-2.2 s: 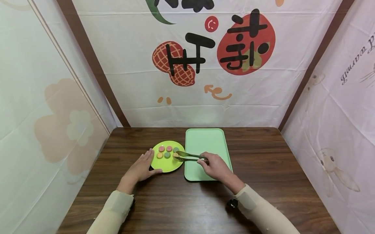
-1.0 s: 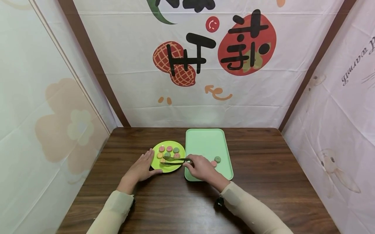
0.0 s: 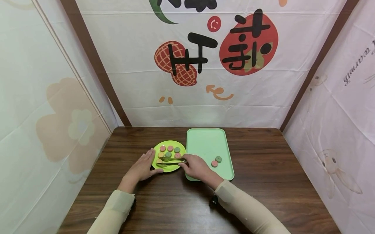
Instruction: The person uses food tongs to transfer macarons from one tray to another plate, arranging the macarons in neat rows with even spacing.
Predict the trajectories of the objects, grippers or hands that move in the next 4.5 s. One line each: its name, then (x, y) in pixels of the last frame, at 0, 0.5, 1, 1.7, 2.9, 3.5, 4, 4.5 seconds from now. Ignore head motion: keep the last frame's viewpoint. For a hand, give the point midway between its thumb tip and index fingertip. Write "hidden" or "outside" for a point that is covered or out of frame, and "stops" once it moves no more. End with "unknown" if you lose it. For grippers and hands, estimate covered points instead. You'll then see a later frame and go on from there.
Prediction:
metal food tongs: (173, 161) (173, 161) (173, 160) (184, 157) (207, 156) (214, 157) (220, 162) (224, 163)
right hand: (172, 164) (172, 165) (174, 161) (183, 159) (206, 160) (214, 162) (219, 165) (223, 166)

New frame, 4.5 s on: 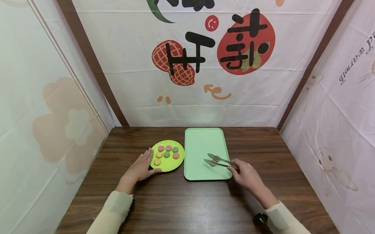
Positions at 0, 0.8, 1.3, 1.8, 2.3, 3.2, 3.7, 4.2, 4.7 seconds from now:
metal food tongs: (222, 162) (226, 165) (228, 167) (228, 166) (227, 166) (220, 163) (215, 161) (210, 159) (205, 159)
pink macaron: (213, 163) (213, 163) (213, 163) (213, 162) (211, 162) (203, 159) (199, 157) (195, 156) (190, 156)
right hand: (221, 166) (225, 169) (227, 171) (228, 171) (226, 170) (218, 167) (214, 164) (210, 163) (204, 163)

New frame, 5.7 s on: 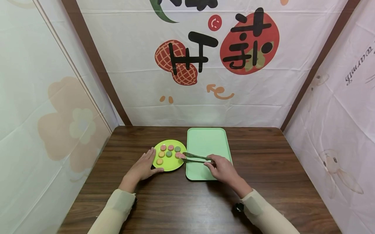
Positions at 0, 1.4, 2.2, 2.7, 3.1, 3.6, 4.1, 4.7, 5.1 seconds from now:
metal food tongs: (199, 159) (188, 161) (183, 161) (183, 161) (183, 161) (183, 161) (184, 160) (189, 159) (191, 158)
pink macaron: (182, 156) (171, 159) (168, 161) stops
right hand: (197, 162) (186, 163) (182, 163) (181, 163) (181, 163) (181, 163) (183, 163) (187, 162) (191, 162)

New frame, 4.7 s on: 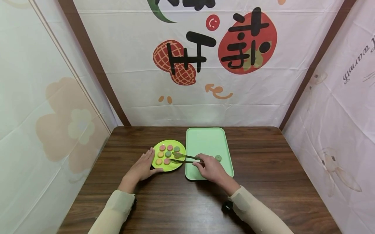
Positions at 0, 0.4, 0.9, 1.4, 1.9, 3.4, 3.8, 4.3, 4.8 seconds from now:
metal food tongs: (187, 159) (190, 158) (198, 157) (205, 156) (211, 156) (231, 159) (233, 160) stops
right hand: (186, 162) (189, 162) (197, 161) (204, 160) (210, 160) (229, 163) (232, 165) stops

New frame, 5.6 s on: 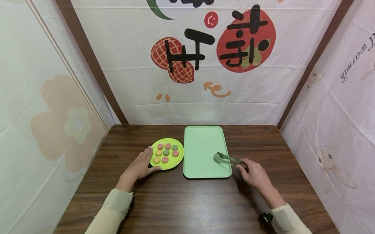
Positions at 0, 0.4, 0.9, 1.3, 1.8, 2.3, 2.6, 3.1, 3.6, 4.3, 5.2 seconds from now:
metal food tongs: (231, 161) (232, 161) (232, 161) (233, 161) (233, 161) (232, 161) (232, 161) (229, 160) (224, 158) (214, 156) (204, 155)
green macaron: (216, 157) (216, 157) (216, 157) (216, 157) (216, 157) (217, 156) (216, 156) (213, 155) (208, 154) (199, 153) (189, 153)
right hand: (230, 165) (231, 165) (231, 165) (232, 166) (232, 165) (231, 165) (231, 165) (228, 164) (223, 162) (214, 160) (204, 159)

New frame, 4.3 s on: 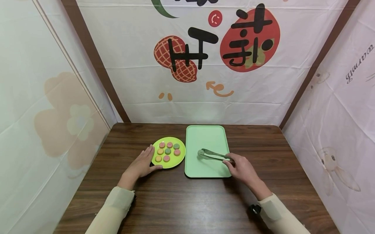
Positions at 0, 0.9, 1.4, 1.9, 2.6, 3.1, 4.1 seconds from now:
metal food tongs: (216, 156) (206, 155) (199, 156) (194, 155) (191, 154) (189, 154) (187, 154)
green macaron: (200, 152) (191, 152) (183, 154) (178, 155) (176, 156) stops
right hand: (216, 160) (206, 159) (199, 159) (193, 158) (189, 156) (187, 155) (185, 155)

